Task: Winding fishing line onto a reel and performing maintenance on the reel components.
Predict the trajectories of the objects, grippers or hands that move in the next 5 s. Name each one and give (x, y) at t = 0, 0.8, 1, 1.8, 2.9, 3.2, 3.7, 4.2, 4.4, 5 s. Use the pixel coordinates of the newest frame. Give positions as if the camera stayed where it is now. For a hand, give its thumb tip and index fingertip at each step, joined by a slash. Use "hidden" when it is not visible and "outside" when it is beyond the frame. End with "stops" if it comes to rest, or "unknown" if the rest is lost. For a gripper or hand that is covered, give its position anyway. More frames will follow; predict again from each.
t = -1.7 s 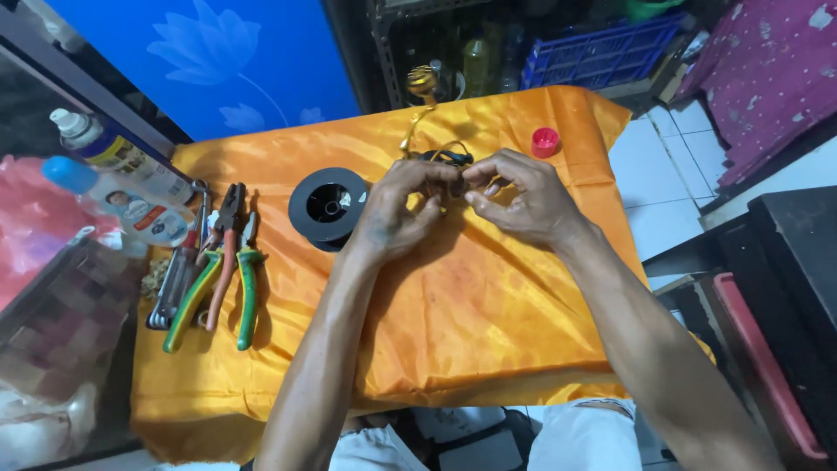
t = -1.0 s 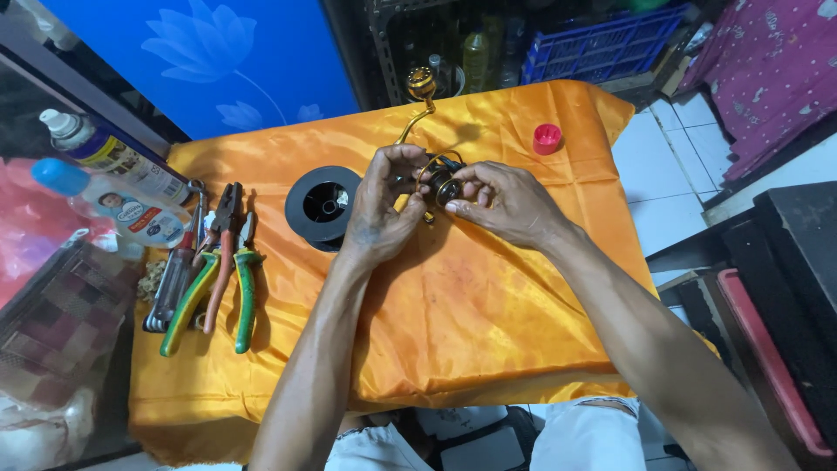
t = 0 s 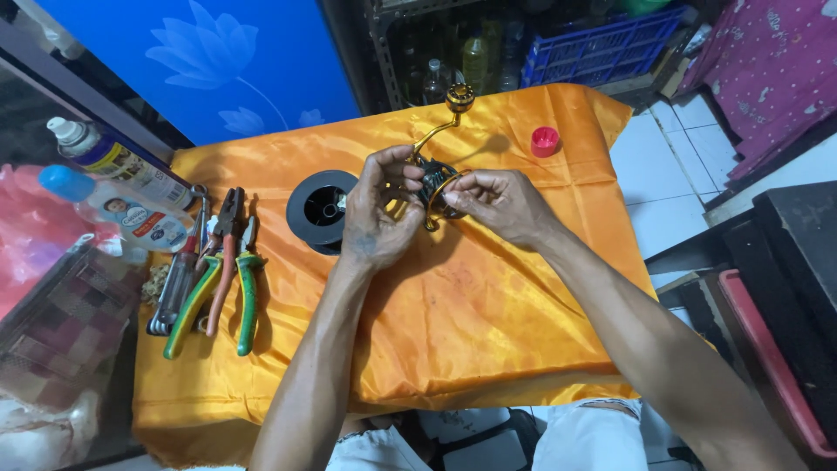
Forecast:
black and gold fishing reel: (434, 186) (430, 179) (425, 179) (424, 178) (425, 173) stops
left hand: (420, 202)/(409, 149) (451, 210)/(439, 177) (461, 212)/(455, 181) (447, 212)/(450, 202) (407, 171)/(410, 163) (406, 165)/(409, 156) (413, 172)/(414, 163) (415, 179)/(417, 173) stops
right hand: (447, 199)/(444, 195) (491, 168)/(495, 170) (508, 159)/(510, 162) (525, 144)/(526, 149) (462, 196)/(464, 194) (455, 201)/(458, 194) (430, 224)/(434, 223) (437, 217)/(432, 216) (437, 216)/(433, 213) (438, 208)/(434, 208)

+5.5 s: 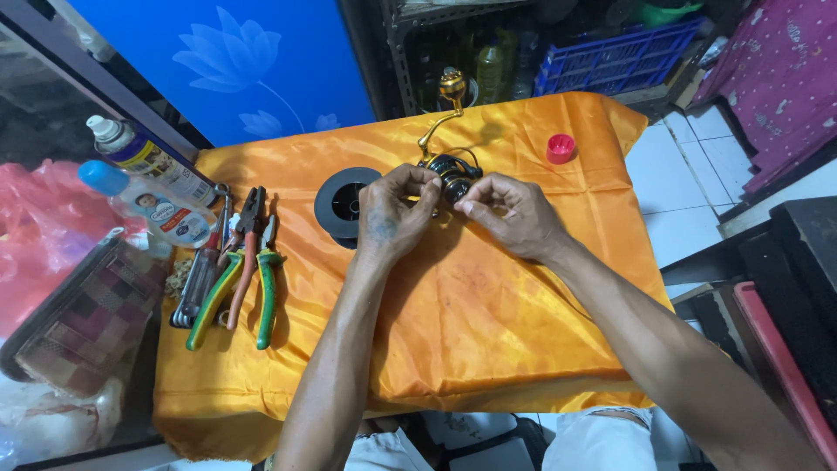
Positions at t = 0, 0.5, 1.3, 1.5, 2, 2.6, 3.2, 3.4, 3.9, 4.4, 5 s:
left hand: (434, 183)/(437, 180) (444, 183)/(442, 181) (460, 192)/(458, 187) (459, 193)/(459, 191) (447, 197)/(454, 194) (453, 206)/(461, 203) (451, 207)/(461, 205) (446, 197)/(451, 195) (453, 201)/(458, 197) (466, 204)/(463, 194) (485, 230)/(474, 179)
right hand: (463, 202)/(463, 201) (525, 154)/(523, 160) (547, 148)/(544, 153) (538, 157)/(536, 159) (544, 154)/(543, 155) (554, 145)/(558, 148) (544, 157)/(550, 143) (503, 180)/(504, 157) (476, 203)/(475, 160) (476, 208)/(479, 151) (470, 206)/(475, 160)

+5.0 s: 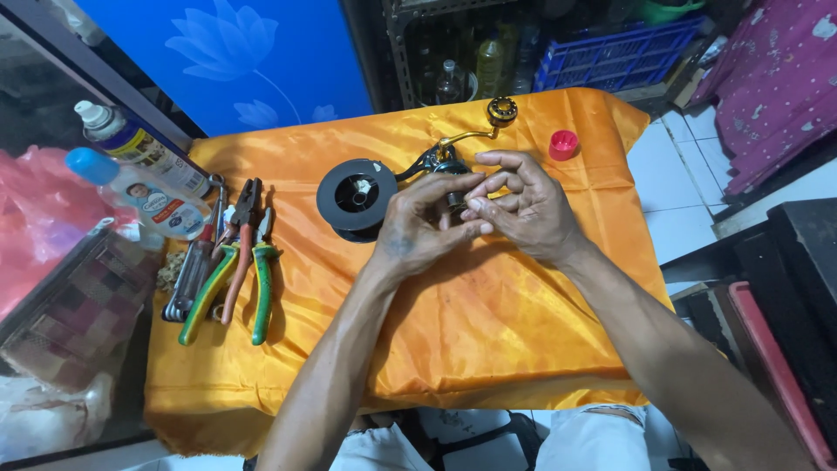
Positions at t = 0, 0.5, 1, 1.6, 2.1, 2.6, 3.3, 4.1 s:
left hand: (489, 227)/(478, 175) (476, 206)/(473, 166) (469, 209)/(472, 179) (455, 214)/(460, 211) (427, 215)/(433, 210) (429, 221)/(428, 212) (437, 209)/(440, 202) (441, 203)/(444, 198)
right hand: (474, 203)/(480, 155) (481, 192)/(495, 159) (480, 189)/(496, 161) (484, 206)/(480, 190) (489, 215)/(479, 204) (479, 213)/(465, 189) (489, 196)/(468, 159) (491, 188)/(474, 155)

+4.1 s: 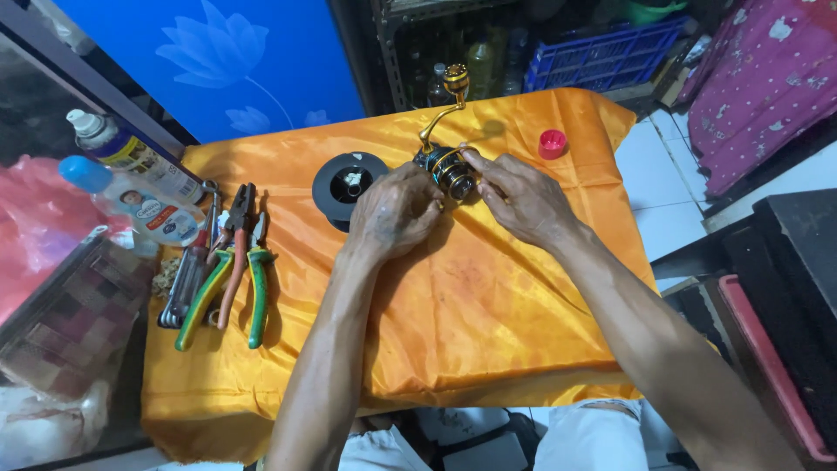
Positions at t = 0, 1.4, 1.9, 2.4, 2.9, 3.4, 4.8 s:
black and gold fishing reel: (446, 170) (448, 177) (451, 180) (451, 181) (456, 182) stops
left hand: (434, 205)/(437, 199) (436, 189)/(437, 188) (420, 180)/(420, 177) (420, 193)/(402, 209) (410, 207)/(384, 219) (421, 230)/(403, 239) (446, 223)/(424, 213)
right hand: (482, 188)/(465, 156) (473, 177)/(470, 169) (477, 173)/(474, 160) (481, 169)/(470, 160) (481, 166)/(474, 155) (487, 161)/(482, 153) (477, 208)/(479, 173)

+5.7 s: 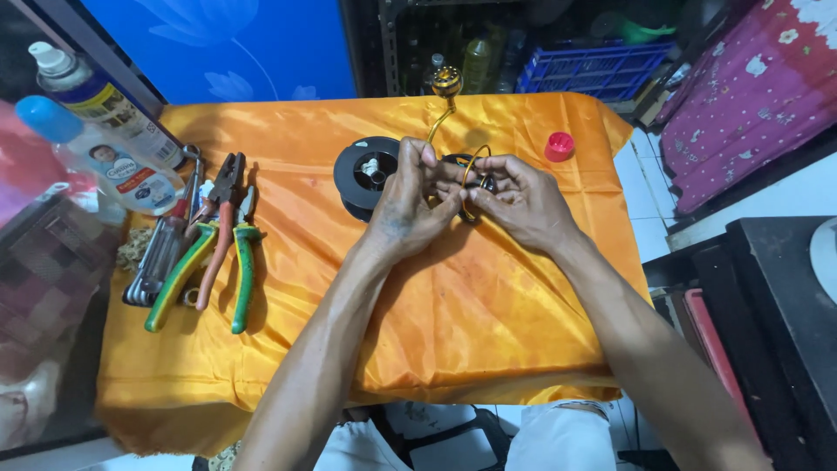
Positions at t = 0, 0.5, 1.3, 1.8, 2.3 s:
black and gold fishing reel: (467, 178) (466, 178) (472, 180) (477, 179) (484, 178)
left hand: (463, 192)/(439, 165) (460, 192)/(436, 164) (464, 192)/(438, 164) (463, 196)/(436, 167) (475, 215)/(437, 170)
right hand: (468, 196)/(474, 165) (469, 208)/(479, 175) (473, 206)/(482, 178) (485, 175)/(493, 213) (489, 168)/(502, 202)

